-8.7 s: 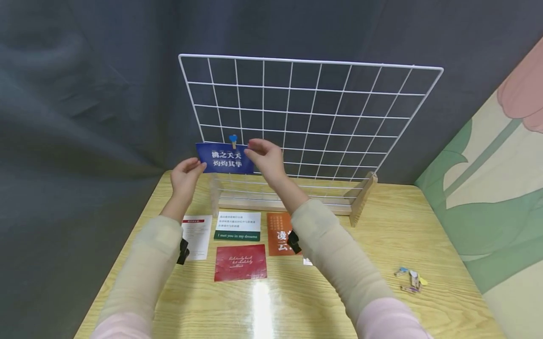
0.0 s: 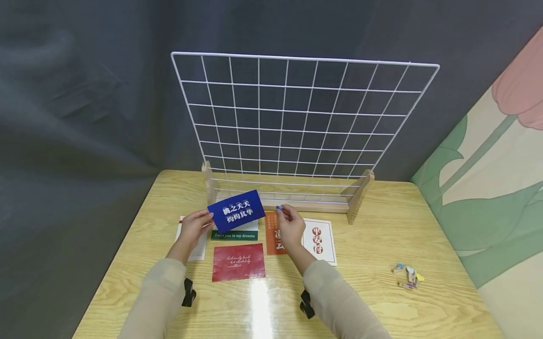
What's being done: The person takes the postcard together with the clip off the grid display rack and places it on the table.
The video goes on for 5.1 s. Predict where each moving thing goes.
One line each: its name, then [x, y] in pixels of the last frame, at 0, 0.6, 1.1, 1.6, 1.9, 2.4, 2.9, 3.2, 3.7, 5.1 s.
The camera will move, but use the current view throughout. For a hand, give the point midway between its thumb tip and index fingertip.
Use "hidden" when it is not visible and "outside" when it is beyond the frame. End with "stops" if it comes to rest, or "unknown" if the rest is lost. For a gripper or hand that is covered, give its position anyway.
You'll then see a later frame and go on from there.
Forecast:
blue postcard with white Chinese text: [237, 211] [243, 219] [248, 226] [253, 234] [259, 240] [265, 248] [271, 257] [274, 262] [278, 271] hidden
small wooden clip with blue top: [279, 209] [297, 217] [313, 227] [327, 237] [339, 244] [364, 259] [373, 263] [381, 269] [400, 279] hidden
left hand: [219, 214] [225, 221] [231, 227] [237, 233] [240, 237] [248, 243] [253, 248] [257, 252] [262, 259] unknown
right hand: [285, 208] [302, 217] [318, 227] [333, 237] [345, 244] [368, 258] [378, 264] [387, 268] [407, 278] unknown

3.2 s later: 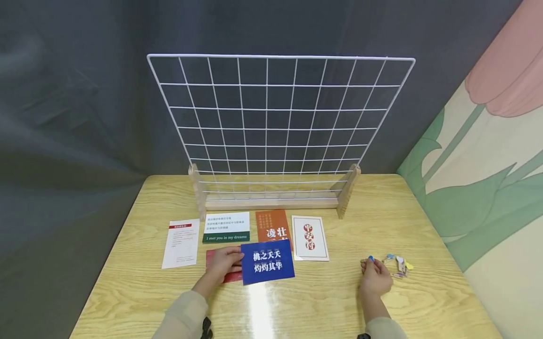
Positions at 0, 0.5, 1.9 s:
small wooden clip with blue top: [372, 260] [390, 268] hidden
right hand: [377, 258] [396, 267] unknown

